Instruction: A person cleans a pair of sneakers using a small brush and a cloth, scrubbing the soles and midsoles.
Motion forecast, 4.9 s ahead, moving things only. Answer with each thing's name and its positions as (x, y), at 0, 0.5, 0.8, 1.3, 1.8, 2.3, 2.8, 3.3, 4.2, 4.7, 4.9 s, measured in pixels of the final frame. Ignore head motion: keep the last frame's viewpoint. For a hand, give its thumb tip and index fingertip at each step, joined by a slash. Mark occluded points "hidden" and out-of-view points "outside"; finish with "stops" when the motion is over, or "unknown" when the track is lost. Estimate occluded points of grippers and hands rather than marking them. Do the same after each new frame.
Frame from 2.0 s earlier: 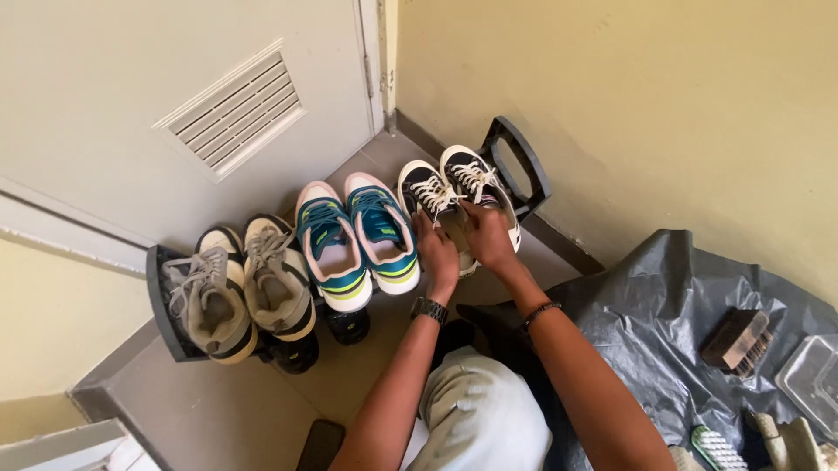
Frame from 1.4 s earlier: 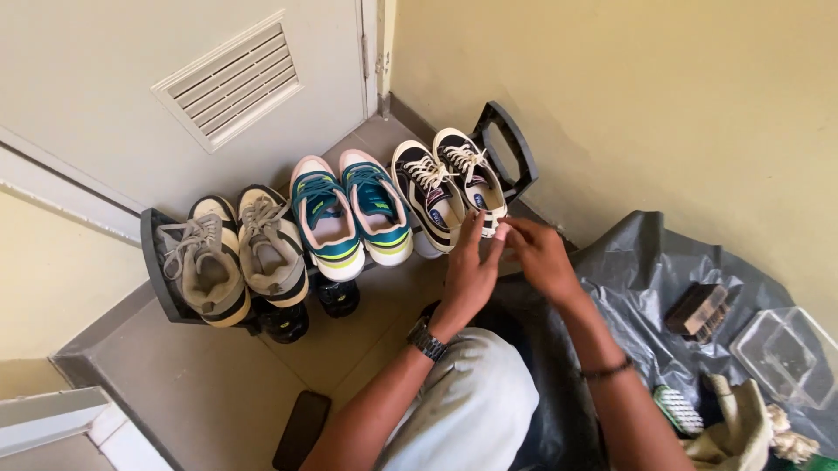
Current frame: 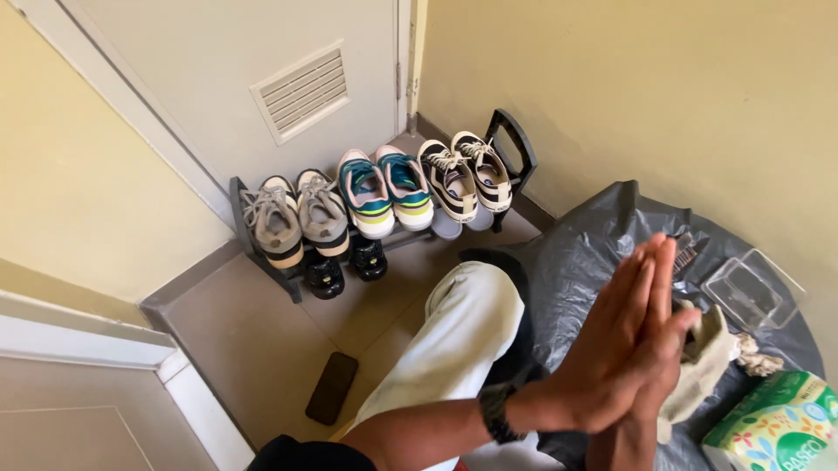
teal and pink sneaker: (405, 188) (405, 188) (405, 188) (405, 188) (405, 188) (405, 188) (407, 178) (409, 174) (588, 125) (734, 300) (746, 334)
left hand: (677, 337)/(678, 260) (660, 331)/(673, 266) (709, 350)/(724, 293) (651, 357)/(654, 352) (529, 251)/(530, 250) (407, 199)/(405, 216) (409, 185)/(417, 209) (420, 188)/(421, 207) (581, 219)/(516, 174) (730, 265)/(710, 224) (766, 296)/(756, 244)
right hand: (697, 317)/(674, 253) (647, 358)/(622, 305) (703, 364)/(683, 308) (654, 294)/(648, 271) (528, 233)/(520, 206) (425, 181)/(437, 182) (407, 178)/(424, 197) (422, 185)/(434, 198) (590, 187)/(594, 189) (742, 354)/(736, 363) (732, 379)/(731, 381)

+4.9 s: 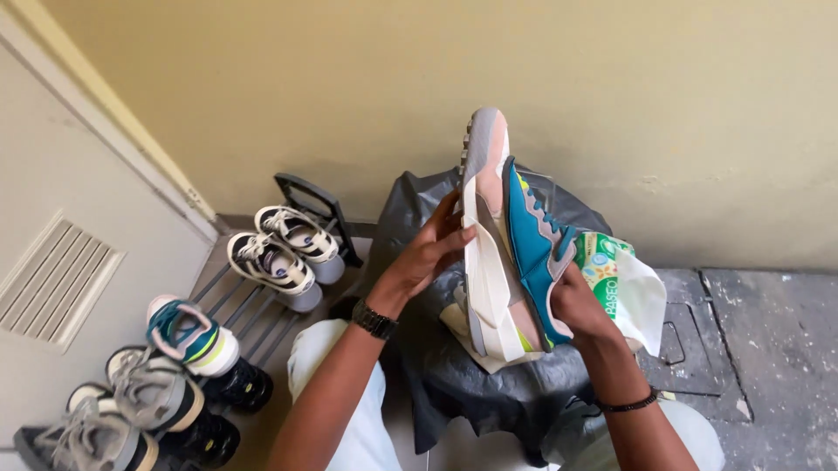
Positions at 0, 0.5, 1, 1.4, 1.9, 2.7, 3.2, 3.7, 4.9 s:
teal and pink sneaker: (516, 241) (518, 234) (507, 230) (503, 227) (474, 222) (469, 192) (516, 194) (517, 228) (462, 182)
left hand: (475, 227)/(464, 184) (488, 237)/(470, 188) (469, 217)/(459, 195) (459, 211)/(463, 207) (445, 203)/(462, 204) (461, 219)/(444, 189) (466, 219)/(498, 225) (471, 245)/(538, 259) (485, 219)/(474, 191)
right hand: (531, 278)/(531, 281) (539, 266)/(530, 255) (551, 265)/(542, 261) (556, 259)/(538, 245) (553, 272)/(510, 236) (546, 240)/(535, 231) (604, 212)/(574, 208) (592, 212)/(547, 208) (564, 229)/(546, 205)

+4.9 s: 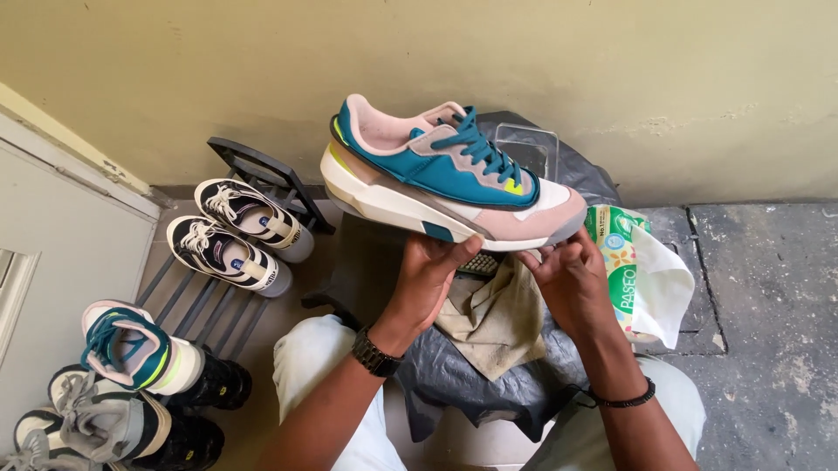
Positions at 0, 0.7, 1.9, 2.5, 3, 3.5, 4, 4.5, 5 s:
teal and pink sneaker: (448, 178) (438, 163) (381, 150) (393, 154) (399, 154) (399, 161) (398, 161) (401, 158) (394, 151)
green brush with white bristles: (479, 263) (479, 263) hidden hidden hidden hidden (558, 229) (550, 195) (572, 111)
beige cloth: (494, 321) (494, 321) (475, 297) stops
left hand: (484, 238)/(466, 192) (412, 212)/(412, 191) (352, 195)/(361, 181) (365, 197)/(370, 182) (373, 203)/(380, 189) (374, 207)/(386, 190) (370, 205)/(377, 195) (363, 203)/(381, 188) (357, 194)/(380, 178)
right hand: (586, 244)/(555, 195) (577, 232)/(556, 199) (528, 281)/(515, 270) (539, 284)/(539, 261) (535, 274)/(524, 256) (570, 253)/(544, 251) (602, 235)/(590, 230) (576, 245)/(582, 245) (620, 140)/(623, 139)

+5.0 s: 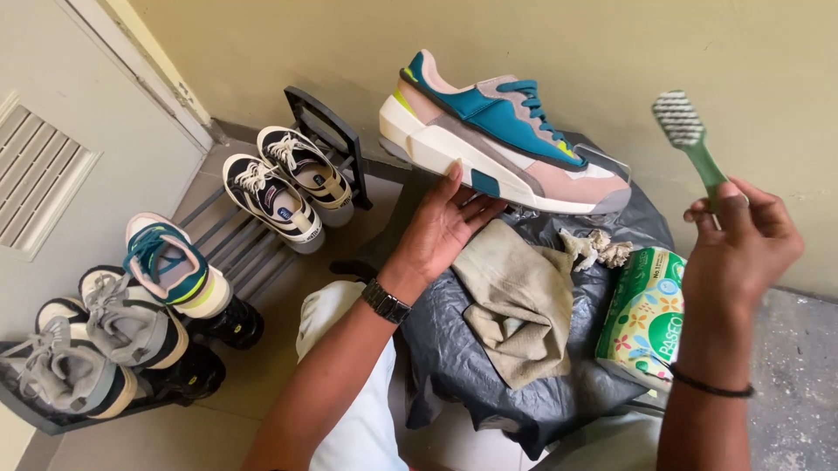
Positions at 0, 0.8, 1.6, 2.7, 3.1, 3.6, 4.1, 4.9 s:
green brush with white bristles: (694, 147) (626, 200) (630, 212) (638, 199) (641, 203) (650, 204) (625, 205) (625, 208)
left hand: (453, 173)/(472, 165) (444, 165)/(479, 165) (449, 167)/(478, 168) (447, 165)/(477, 166) (451, 176)/(473, 162) (468, 187)/(474, 162) stops
right hand: (718, 189)/(722, 188) (632, 213)/(625, 207) (630, 214)/(623, 212) (654, 217)/(647, 209) (659, 215)/(659, 206) (678, 229)/(682, 243) (661, 231)/(668, 231) (640, 241)/(655, 212)

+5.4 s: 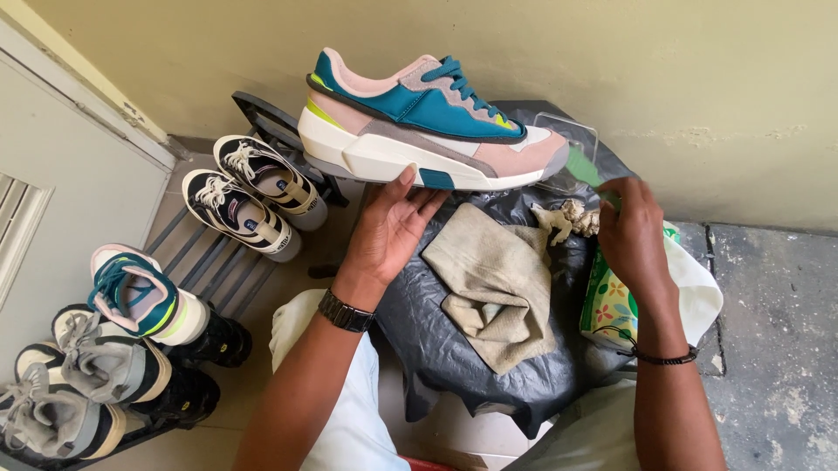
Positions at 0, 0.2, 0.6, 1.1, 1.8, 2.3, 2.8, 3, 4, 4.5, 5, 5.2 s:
teal and pink sneaker: (427, 128) (427, 130) (416, 128) (413, 127) (412, 128) (412, 130) (424, 150) (439, 177) (485, 297) (478, 294) stops
green brush with white bristles: (588, 171) (607, 160) (599, 175) (561, 179) (518, 201) (518, 200) (539, 220) (576, 262) (567, 358) (568, 358) (559, 359) (483, 362)
left hand: (409, 174)/(411, 149) (412, 177)/(412, 149) (409, 176)/(408, 143) (410, 175)/(406, 143) (414, 177)/(409, 147) (418, 179)/(413, 150) (424, 194)/(413, 161) (441, 218)/(426, 181) (439, 334)/(409, 261) (421, 331)/(388, 256) (419, 334)/(396, 267) (421, 333)/(396, 276)
right hand: (608, 203)/(607, 186) (626, 195)/(627, 176) (609, 204)/(624, 204) (570, 215)/(585, 216) (533, 231)/(547, 236) (529, 231)/(540, 236) (545, 263)/(558, 262) (578, 309)/(592, 306) (558, 397)/(562, 402) (554, 397)/(558, 395) (544, 397)/(549, 399) (477, 404)/(481, 404)

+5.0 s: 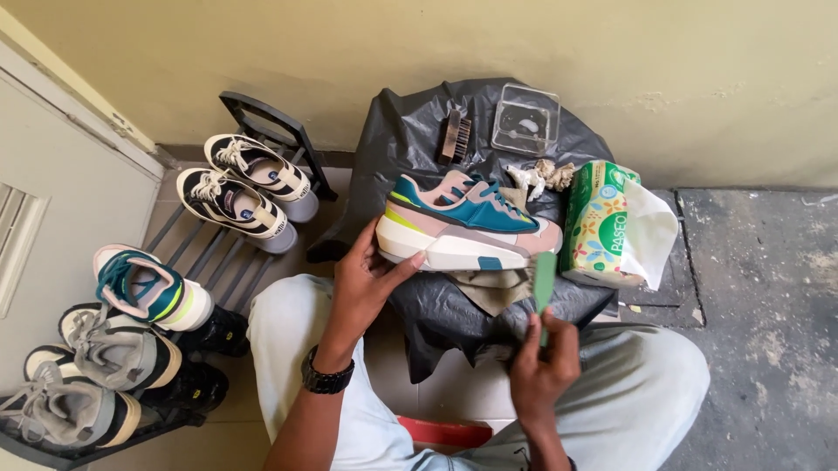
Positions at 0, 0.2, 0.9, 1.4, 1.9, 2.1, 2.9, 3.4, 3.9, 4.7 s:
green brush with white bristles: (543, 285) (477, 291) (504, 279) (508, 271) (455, 269) (524, 274) (498, 276) (516, 273) (457, 273) (531, 278)
right hand: (534, 321)/(538, 322) (475, 328)/(478, 326) (495, 319)/(491, 318) (497, 307)/(495, 310) (463, 317)/(465, 300) (516, 308)/(514, 306) (494, 314)/(491, 309) (506, 313)/(503, 307) (463, 318)/(464, 302) (519, 315)/(515, 314)

